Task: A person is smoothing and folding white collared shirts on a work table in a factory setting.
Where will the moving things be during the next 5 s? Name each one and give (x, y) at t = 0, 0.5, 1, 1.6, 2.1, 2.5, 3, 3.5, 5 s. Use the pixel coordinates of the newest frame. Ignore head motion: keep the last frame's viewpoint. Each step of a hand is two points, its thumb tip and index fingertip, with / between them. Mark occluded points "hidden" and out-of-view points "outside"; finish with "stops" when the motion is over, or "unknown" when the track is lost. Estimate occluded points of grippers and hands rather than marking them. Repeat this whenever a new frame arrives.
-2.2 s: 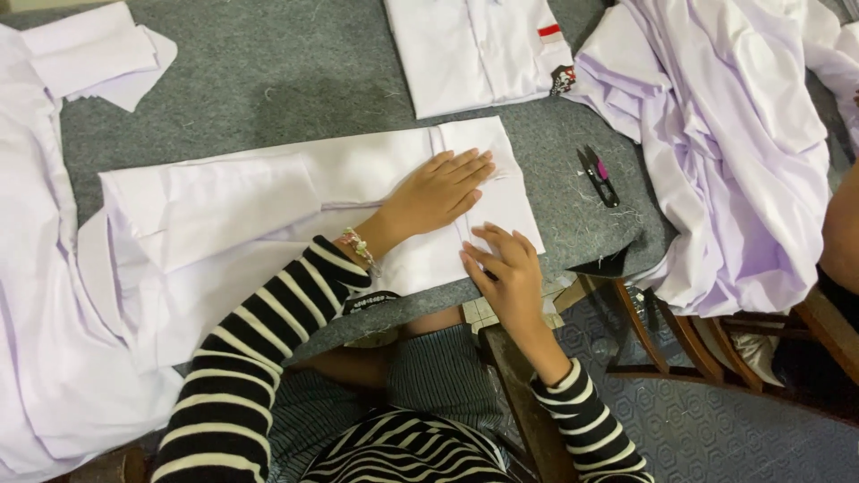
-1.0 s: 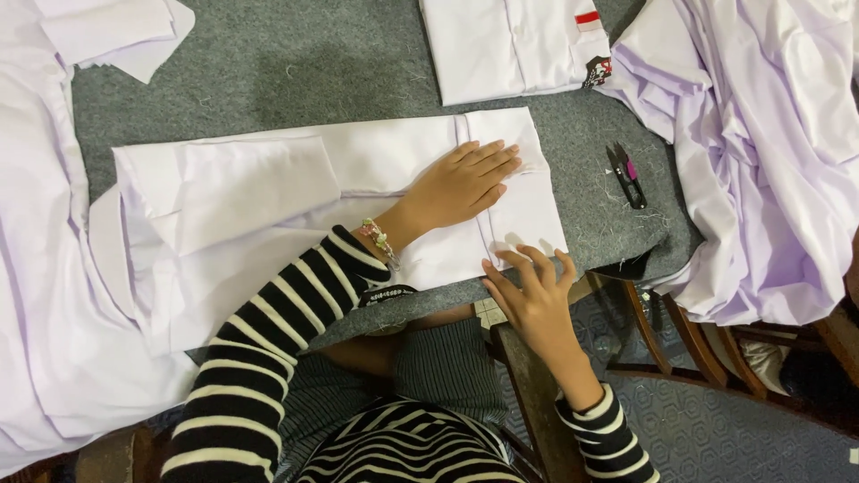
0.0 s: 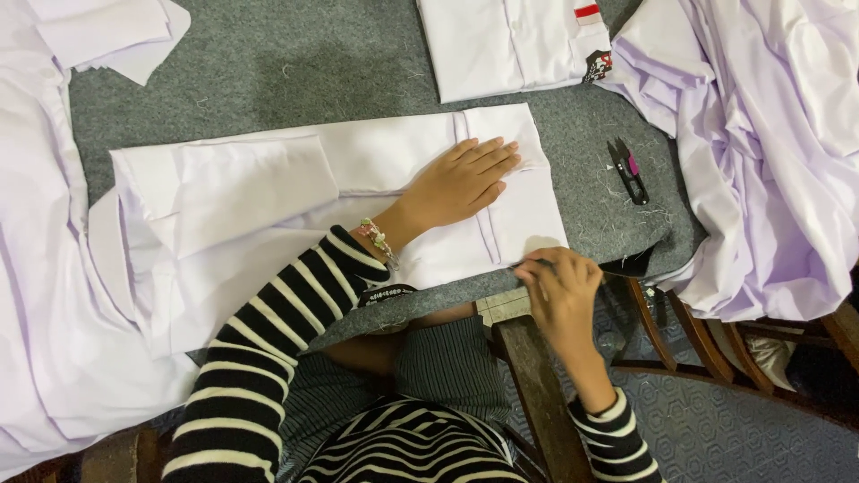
white collared shirt with badge: (333, 221) (334, 221) (333, 220) (325, 224) (329, 224) (331, 225) (334, 220) (330, 220) (245, 210)
left hand: (502, 187)/(518, 158) (502, 186)/(517, 158) (503, 187)/(517, 159) (519, 145)/(531, 118) (521, 158)/(532, 117) (521, 160)/(531, 118) (519, 158)/(541, 123) (524, 157)/(535, 125) (265, 140)/(299, 94)
right hand: (517, 268)/(523, 271) (546, 269)/(551, 262) (565, 256)/(567, 264) (515, 188)/(532, 152) (496, 226)/(517, 185) (518, 295)/(509, 262) (495, 247)/(493, 206) (549, 267)/(537, 254) (225, 211)/(192, 133)

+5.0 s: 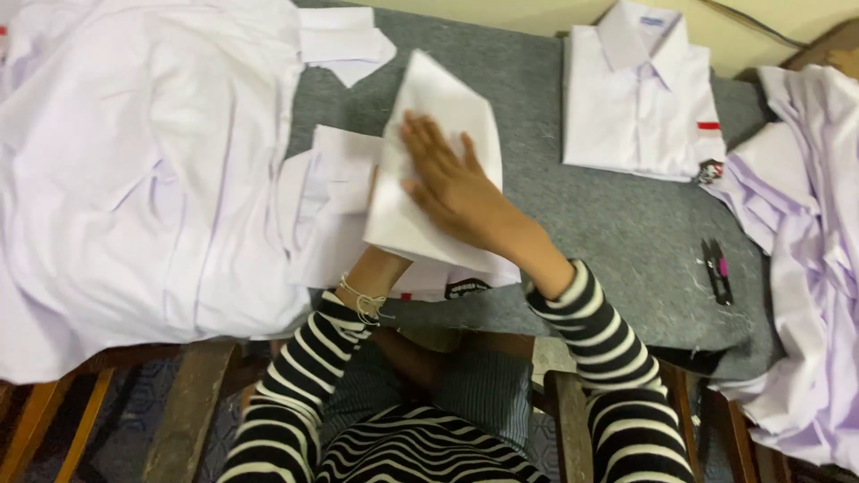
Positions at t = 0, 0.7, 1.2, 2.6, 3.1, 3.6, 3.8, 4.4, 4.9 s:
white collared shirt with badge: (409, 195) (388, 206) (384, 206) (386, 217) (388, 215) (493, 220) (500, 227) stops
left hand: (445, 149)/(477, 125) (337, 178)/(377, 158) (303, 212)/(348, 187) (294, 272)/(289, 274) (290, 256)/(285, 258) (422, 133)/(428, 127) (446, 134)/(452, 129) (450, 134)/(440, 133) (500, 146)/(496, 146)
right hand: (403, 189)/(401, 129) (325, 207)/(322, 175) (317, 199)/(316, 175) (362, 158)/(364, 127) (369, 151)/(391, 153) (549, 191)/(547, 206) (559, 204)/(556, 217) (569, 156)/(568, 155) (526, 151)/(518, 145)

